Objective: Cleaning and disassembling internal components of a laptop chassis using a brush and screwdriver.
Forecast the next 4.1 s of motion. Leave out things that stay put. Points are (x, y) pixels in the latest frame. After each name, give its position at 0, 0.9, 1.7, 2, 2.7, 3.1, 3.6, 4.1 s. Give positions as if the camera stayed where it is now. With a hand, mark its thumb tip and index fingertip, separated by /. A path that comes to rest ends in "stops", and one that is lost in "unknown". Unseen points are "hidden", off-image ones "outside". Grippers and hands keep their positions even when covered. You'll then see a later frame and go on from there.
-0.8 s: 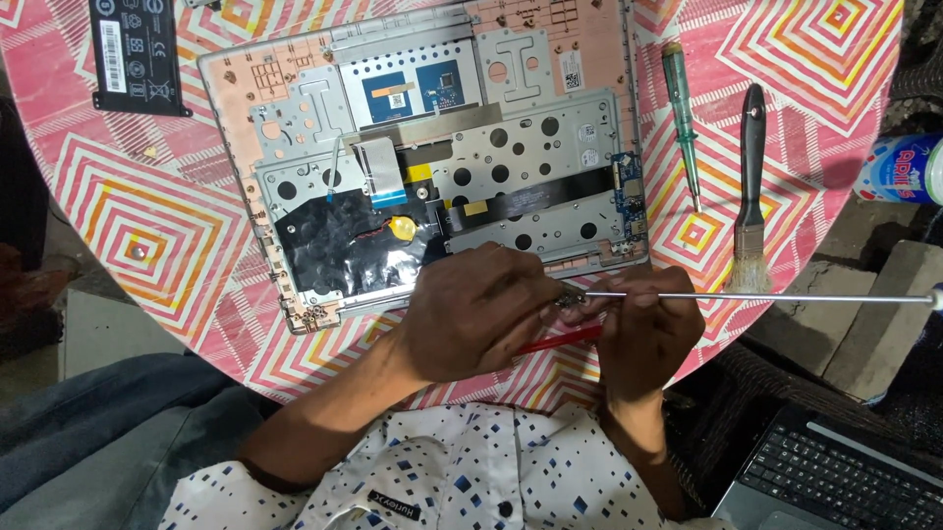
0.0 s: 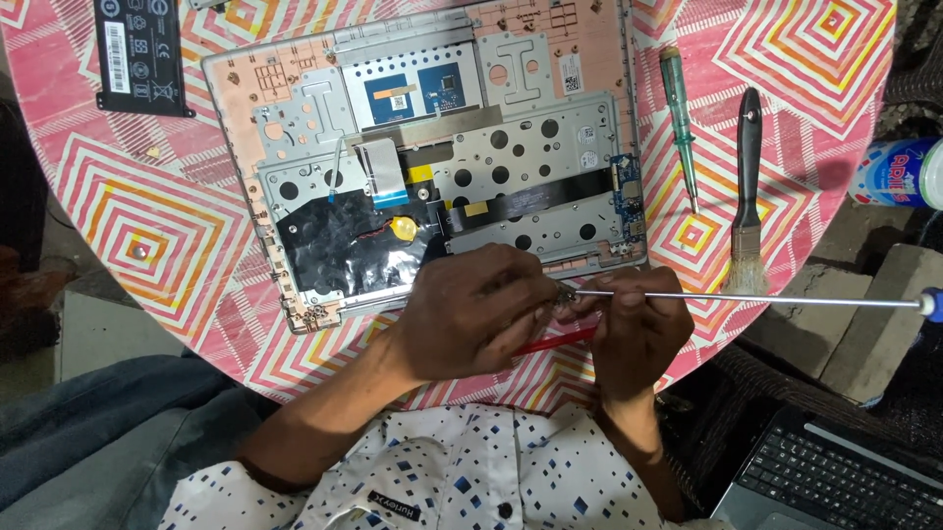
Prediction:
long screwdriver with blue and white handle: (788, 299) (779, 298) (774, 339) (693, 370) (651, 336) (649, 327) (678, 344) (693, 343)
left hand: (541, 313)/(553, 297) (539, 305)/(540, 295) (494, 262)/(505, 251) (437, 247)/(446, 238) (407, 273)/(404, 255) (417, 278)/(415, 262) (431, 280)/(433, 263) (436, 280)/(441, 265)
right hand: (642, 292)/(599, 293) (631, 289)/(595, 292) (698, 306)/(670, 309) (613, 316)/(590, 293) (586, 307)/(553, 289) (590, 301)/(558, 289) (604, 309)/(572, 299) (611, 308)/(582, 298)

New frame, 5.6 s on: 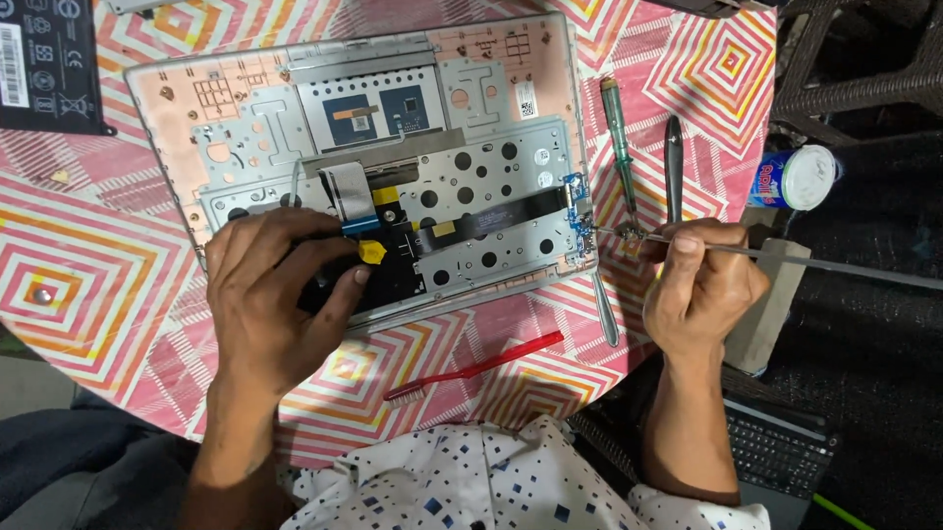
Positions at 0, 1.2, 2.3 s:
long screwdriver with blue and white handle: (818, 264) (813, 248) (737, 306)
left hand: (365, 259)/(351, 250) (361, 258)/(348, 248) (512, 320)/(524, 306)
right hand: (693, 241)/(685, 253) (682, 233)/(675, 243) (695, 306)/(672, 306)

